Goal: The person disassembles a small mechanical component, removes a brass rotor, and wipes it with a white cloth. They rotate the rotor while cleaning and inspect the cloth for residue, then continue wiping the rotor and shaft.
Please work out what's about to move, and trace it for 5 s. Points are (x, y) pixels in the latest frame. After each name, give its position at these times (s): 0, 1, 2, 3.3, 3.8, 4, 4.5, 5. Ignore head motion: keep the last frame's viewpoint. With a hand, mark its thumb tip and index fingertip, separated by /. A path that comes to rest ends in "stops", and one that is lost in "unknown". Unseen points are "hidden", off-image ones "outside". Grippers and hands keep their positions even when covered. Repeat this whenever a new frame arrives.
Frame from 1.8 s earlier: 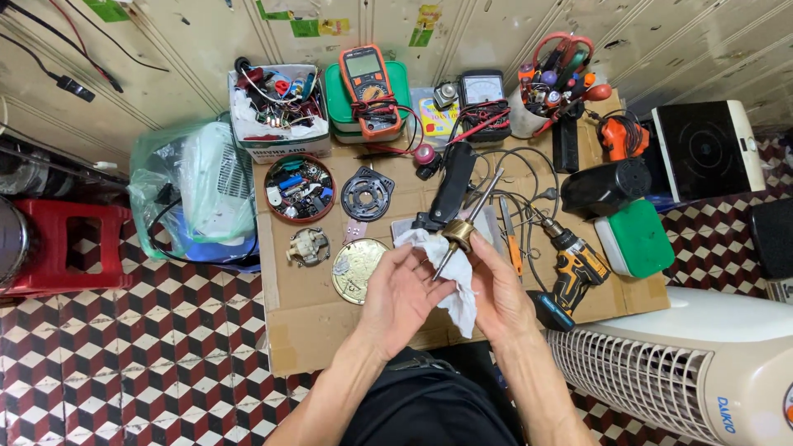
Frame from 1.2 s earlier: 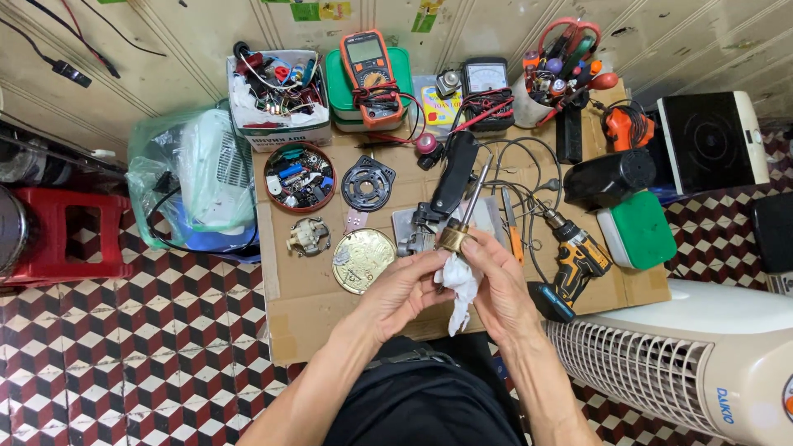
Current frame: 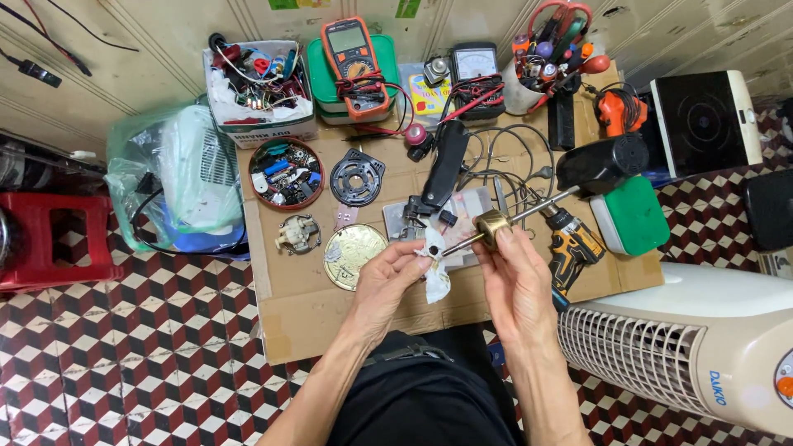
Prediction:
brass rotor with steel shaft: (492, 228) (496, 245) (456, 235) stops
white cloth: (435, 264) (390, 256) (434, 254) (409, 259) (418, 270) (419, 266) (405, 254) (410, 260)
small dark metal bushing: (434, 250) (385, 246) (428, 243) (425, 257) (425, 254) (426, 253) (426, 250) (450, 257)
left hand: (424, 261)/(429, 245) (376, 257)/(380, 236) (419, 255)/(423, 237) (394, 261)/(400, 238) (413, 271)/(417, 256) (415, 272)/(416, 255) (377, 254)/(395, 242) (380, 252)/(408, 238)
right hand: (505, 234)/(496, 219) (488, 244)/(507, 233) (464, 259)/(466, 245) (431, 270)/(437, 255) (426, 270)/(427, 254) (428, 268)/(430, 253) (441, 260)/(437, 244) (459, 262)/(448, 249)

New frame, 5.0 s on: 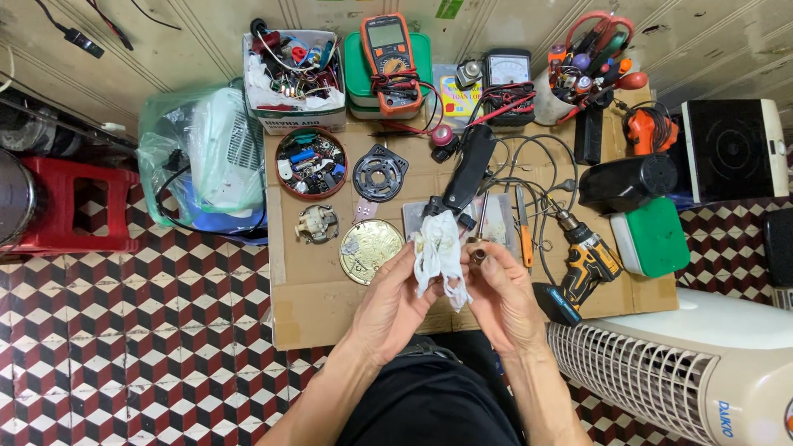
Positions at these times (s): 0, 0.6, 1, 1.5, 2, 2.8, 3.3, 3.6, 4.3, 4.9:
white cloth: (440, 256) (452, 263) (450, 266) (455, 263) (458, 265) (455, 266) (451, 262) (452, 288) (456, 301) (440, 275)
small dark metal bushing: (478, 256) (459, 250) (468, 247) (479, 244) (487, 252) (470, 247) hidden hidden hidden (474, 254)
left hand: (411, 246)/(439, 234) (440, 260)/(447, 257) (445, 268)/(449, 254) (438, 252)/(458, 250) (436, 255)/(459, 250) (444, 261)/(456, 252) (450, 271)/(449, 254) (453, 270)/(455, 259) (455, 282)/(454, 264) (424, 259)/(426, 247)
right hand: (488, 263)/(476, 249) (459, 263)/(465, 248) (461, 260)/(460, 252) (495, 248)/(479, 238) (502, 255)/(482, 242) (484, 256)/(476, 242) (478, 259)/(465, 251) (479, 269)/(480, 253) (489, 263)/(475, 260) (490, 257)/(472, 247)

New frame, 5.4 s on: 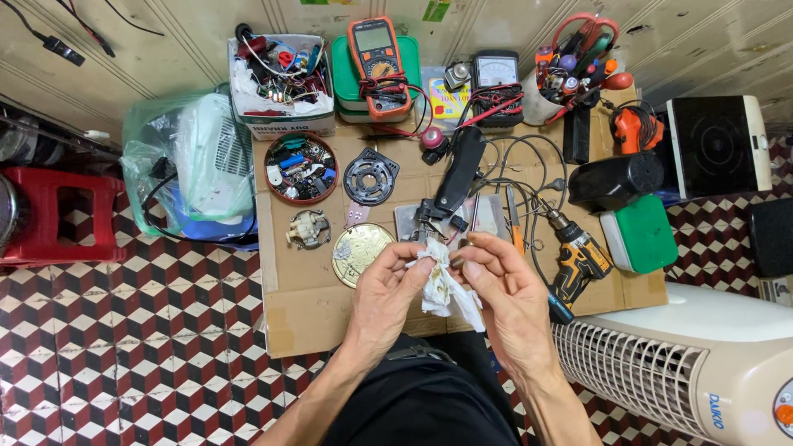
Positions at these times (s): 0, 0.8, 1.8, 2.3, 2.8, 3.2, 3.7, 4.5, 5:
white cloth: (445, 282) (437, 253) (441, 260) (439, 260) (434, 269) (425, 300) (437, 298) (430, 293) (434, 290)
small dark metal bushing: (457, 261) (439, 247) (451, 260) (448, 258) (443, 263) (436, 288) (477, 276) (455, 265) (461, 261)
left hand: (426, 266)/(429, 253) (421, 257)/(432, 239) (430, 262)/(427, 238) (428, 268)/(438, 249) (422, 269)/(430, 256) (415, 286)/(419, 279) (427, 285)/(441, 275) (455, 277)/(449, 265) (457, 275)/(456, 258)
right hand: (473, 268)/(471, 238) (460, 280)/(477, 231) (454, 277)/(464, 261) (455, 275)/(466, 256) (446, 279)/(454, 257) (434, 301)/(441, 284) (489, 283)/(476, 274) (496, 250)/(496, 251) (476, 237)/(477, 245)

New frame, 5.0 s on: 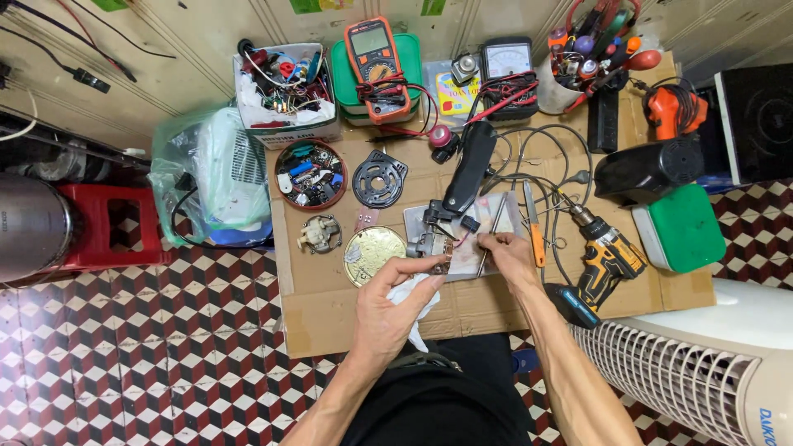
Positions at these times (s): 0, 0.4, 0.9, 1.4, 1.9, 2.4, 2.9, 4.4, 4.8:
brass rotor with steel shaft: (488, 243) (513, 236) (494, 256) (480, 272) (493, 266) (474, 273) (488, 266) (439, 269) (442, 266)
white cloth: (413, 300) (420, 302) (419, 314) (409, 307) (409, 309) (419, 316) (404, 290) (435, 315) (423, 299)
small dark metal bushing: (441, 269) (445, 279) (444, 293) (438, 284) (436, 291) (451, 288) (460, 283) hidden hidden
left hand: (436, 284)/(436, 266) (448, 289)/(437, 276) (447, 303)/(438, 289) (438, 295)/(431, 276) (437, 301)/(430, 286) (444, 299)/(446, 283) (384, 278)/(401, 254) (431, 283)/(445, 291) (433, 288)/(424, 274)
right hand: (481, 237)/(484, 245) (527, 246)/(523, 214) (507, 262)/(502, 231) (502, 274)/(483, 260) (509, 270)/(506, 248) (480, 280)/(485, 249) (499, 268)/(495, 248) (447, 279)/(444, 246) (450, 272)/(451, 249)

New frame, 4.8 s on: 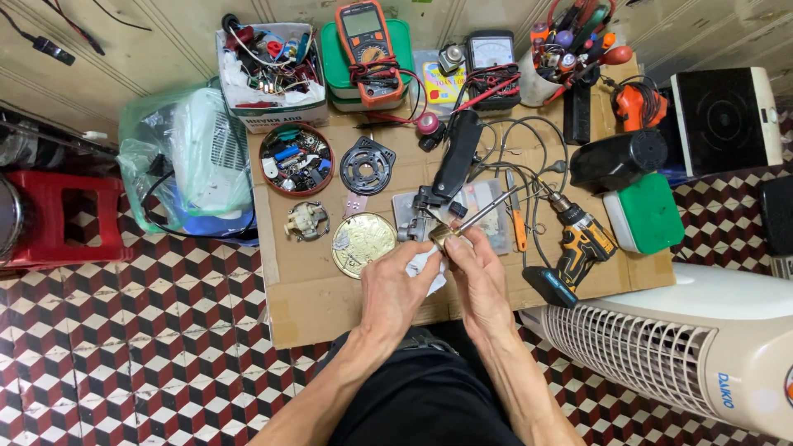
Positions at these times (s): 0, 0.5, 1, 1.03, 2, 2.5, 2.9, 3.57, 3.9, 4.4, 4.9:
brass rotor with steel shaft: (446, 237) (452, 243) (460, 244) (459, 245) (449, 246) (462, 247) (460, 248) (469, 247) (467, 247) (467, 243) (475, 242)
white cloth: (428, 269) (445, 293) (461, 296) (458, 298) (427, 263) (438, 280) (440, 284) (440, 285) (439, 287) (432, 275) (401, 291)
left hand: (438, 257)/(428, 245) (441, 256)/(457, 263) (446, 257)/(460, 265) (446, 258)/(459, 267) (439, 260)/(437, 250) (448, 260)/(445, 248) (443, 254)/(446, 250) (431, 256)/(440, 254) (428, 254)/(442, 253) (420, 248)/(428, 242) (405, 253)/(424, 264)
right hand: (453, 243)/(451, 222) (463, 246)/(451, 219) (478, 250)/(455, 220) (475, 251)/(455, 220) (459, 244)/(458, 232) (473, 249)/(458, 221) (478, 245)/(461, 223) (483, 250)/(471, 217) (479, 252)/(471, 216) (475, 249)/(475, 218) (485, 249)/(485, 213)

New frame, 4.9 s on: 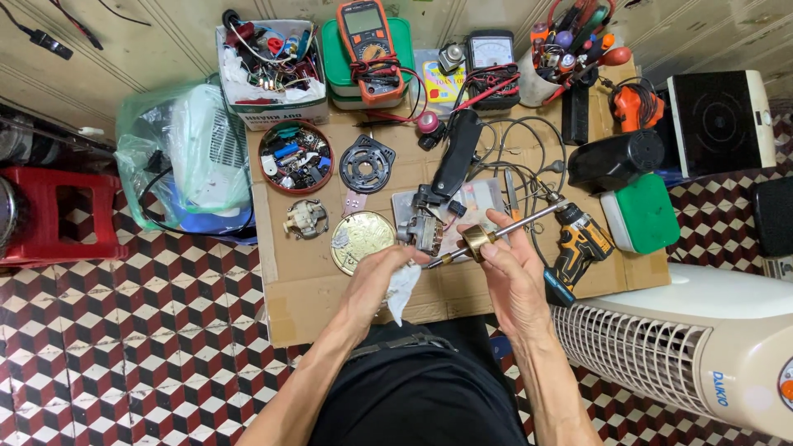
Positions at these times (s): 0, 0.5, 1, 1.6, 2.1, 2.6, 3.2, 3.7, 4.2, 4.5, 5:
brass rotor with steel shaft: (477, 240) (464, 248) (474, 242) (463, 235) (467, 234) (458, 232) (451, 233) (480, 239) (484, 236) (490, 252) (478, 258)
white cloth: (403, 289) (423, 265) (404, 287) (418, 261) (415, 255) (428, 264) (434, 277) (461, 287) (464, 288) (475, 300) (462, 302)
left hand: (407, 251)/(425, 262) (449, 267)/(446, 251) (408, 258)/(406, 243) (397, 232)/(426, 226) (404, 246)/(415, 233) (406, 239)/(422, 243) (432, 257)/(443, 257) (456, 263)/(469, 273) (464, 265)/(470, 263) (468, 273)/(486, 279) (459, 281)/(470, 287)
right hand: (487, 247)/(488, 212) (478, 251)/(473, 220) (488, 243)/(482, 221) (473, 240)/(475, 209) (473, 240)/(480, 208) (465, 236)/(471, 206) (456, 244)/(459, 205) (489, 244)/(474, 201) (476, 234)/(483, 205) (512, 249)/(475, 213) (538, 214)/(497, 204)

